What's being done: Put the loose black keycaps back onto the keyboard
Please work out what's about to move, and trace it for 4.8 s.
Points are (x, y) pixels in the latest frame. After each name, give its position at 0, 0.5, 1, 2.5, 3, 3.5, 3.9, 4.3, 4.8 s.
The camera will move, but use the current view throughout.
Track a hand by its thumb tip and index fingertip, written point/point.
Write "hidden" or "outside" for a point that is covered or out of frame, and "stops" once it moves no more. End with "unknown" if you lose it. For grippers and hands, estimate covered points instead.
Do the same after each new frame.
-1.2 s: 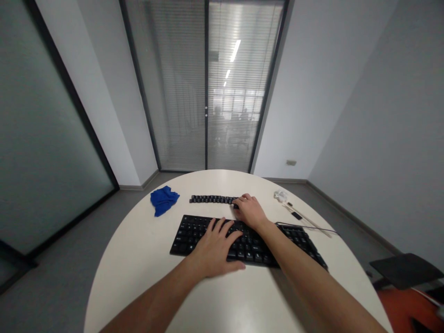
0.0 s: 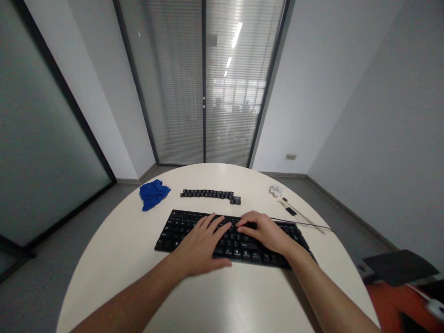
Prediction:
black keyboard: (234, 240) (234, 240) (234, 240) (225, 233) stops
small black keycap: (232, 202) (232, 202) (232, 202) (229, 202) (233, 222) (235, 226) (236, 225) hidden hidden
left hand: (230, 265)/(231, 225) (229, 265)/(231, 225) (232, 265)/(239, 229) (229, 257)/(231, 225) (227, 257)/(231, 225) (227, 258)/(230, 225) (230, 255)/(234, 222) (237, 257)/(236, 223) (240, 258)/(235, 224)
right hand: (239, 229)/(237, 227) (239, 229)/(234, 228) (243, 221)/(238, 219) (233, 205)/(229, 203) (238, 225)/(234, 222) (238, 227)/(235, 225) (240, 225)/(238, 226) (243, 212)/(240, 211) (246, 208)/(242, 207)

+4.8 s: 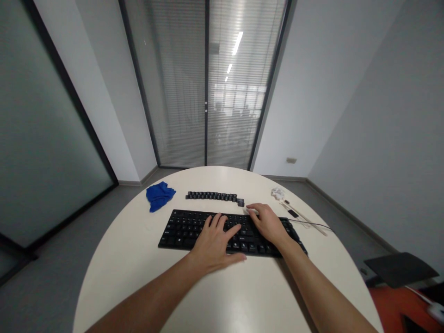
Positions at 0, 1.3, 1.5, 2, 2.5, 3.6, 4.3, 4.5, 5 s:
wide black keycap: (241, 204) (248, 222) (248, 223) (247, 226) (248, 226) hidden hidden hidden hidden
wide black keycap: (241, 201) (241, 201) (241, 201) (241, 201) (241, 201) (241, 201) (243, 202) (247, 201) (248, 210)
left hand: (246, 258)/(241, 226) (241, 252)/(241, 225) (240, 252)/(240, 225) (240, 252)/(240, 225) (240, 252)/(244, 224) (250, 256)/(246, 226) (249, 255)/(246, 227) (247, 252)/(245, 226) (243, 249)/(240, 224)
right hand: (250, 210)/(246, 209) (249, 224)/(247, 221) (249, 225)/(245, 223) (248, 228)/(246, 227) (250, 227)/(248, 227) (248, 210)/(246, 204) (244, 204)/(243, 203) (248, 203)/(247, 201) (250, 212)/(246, 210)

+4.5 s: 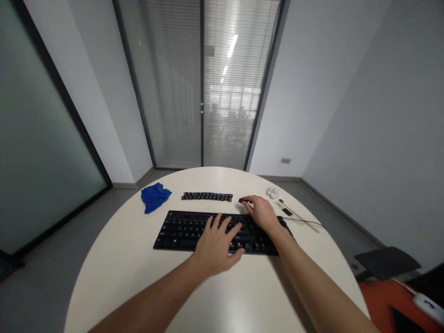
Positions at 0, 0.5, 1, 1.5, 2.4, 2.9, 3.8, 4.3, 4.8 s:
wide black keycap: (242, 201) (243, 209) (242, 218) (242, 219) (242, 220) hidden hidden hidden hidden
small black keycap: (230, 199) (230, 199) (230, 199) (230, 199) (230, 199) (230, 199) (233, 201) (231, 218) (234, 220)
left hand: (243, 250)/(240, 225) (239, 248)/(236, 223) (238, 248)/(235, 223) (238, 247)/(234, 221) (242, 250)/(238, 221) (236, 231)/(232, 216) (233, 201)/(236, 201) (229, 219)/(231, 216) (232, 221)/(234, 219)
right hand: (244, 202)/(242, 201) (245, 211)/(242, 209) (241, 219)/(239, 217) (241, 220)/(238, 219) (242, 220)/(239, 215) (243, 218)/(240, 217) (244, 219)/(242, 220) (241, 218)/(238, 218) (239, 219)/(237, 222)

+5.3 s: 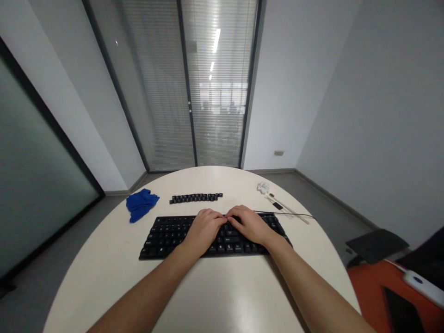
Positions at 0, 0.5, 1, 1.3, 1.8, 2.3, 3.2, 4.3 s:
small black keycap: (216, 199) (216, 199) (216, 199) (216, 199) (218, 199) (221, 199) (218, 221) (219, 221)
left hand: (223, 224)/(228, 223) (224, 226)/(227, 227) (224, 227)/(226, 226) (212, 212)/(214, 211) (215, 201)/(219, 199) (220, 201)/(223, 199) (216, 222)/(219, 219) (215, 222)/(219, 220)
right hand: (229, 219)/(225, 221) (228, 219)/(226, 222) (228, 219)/(226, 221) (223, 224)/(221, 218) (224, 225)/(221, 220) stops

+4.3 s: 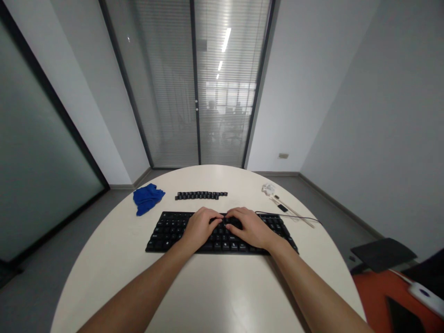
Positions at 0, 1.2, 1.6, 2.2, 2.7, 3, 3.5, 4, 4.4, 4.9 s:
small black keycap: (216, 197) (216, 197) (216, 197) hidden hidden hidden (217, 197) (218, 200) (214, 214) (217, 218)
left hand: (220, 220)/(223, 219) (223, 223)/(225, 226) (219, 220)/(222, 222) (217, 203)/(221, 200) (221, 203)/(224, 198) (218, 202)/(219, 193) (217, 199)/(219, 196) (217, 203)/(221, 199) (214, 217)/(217, 213) (214, 219)/(218, 216)

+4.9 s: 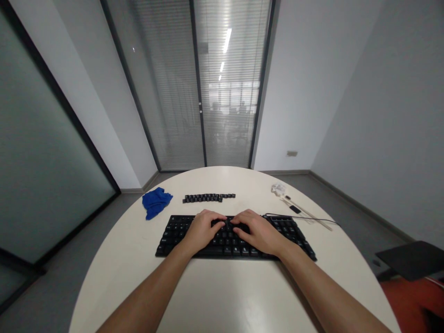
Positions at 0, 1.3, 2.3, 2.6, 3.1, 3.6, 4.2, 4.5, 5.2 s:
small black keycap: (220, 200) (220, 200) (222, 200) (222, 199) (226, 221) (231, 222) stops
left hand: (223, 223)/(227, 219) (224, 225)/(226, 227) (219, 201)/(223, 199) (223, 202)/(225, 203) (229, 222)/(230, 217) (229, 224)/(231, 220) (231, 226)/(234, 224) (232, 227)/(235, 225) (229, 226)/(232, 228)
right hand: (235, 229)/(231, 225) (230, 236)/(224, 229) (240, 261)/(236, 230) (242, 261)/(238, 230) (238, 227)/(237, 227) stops

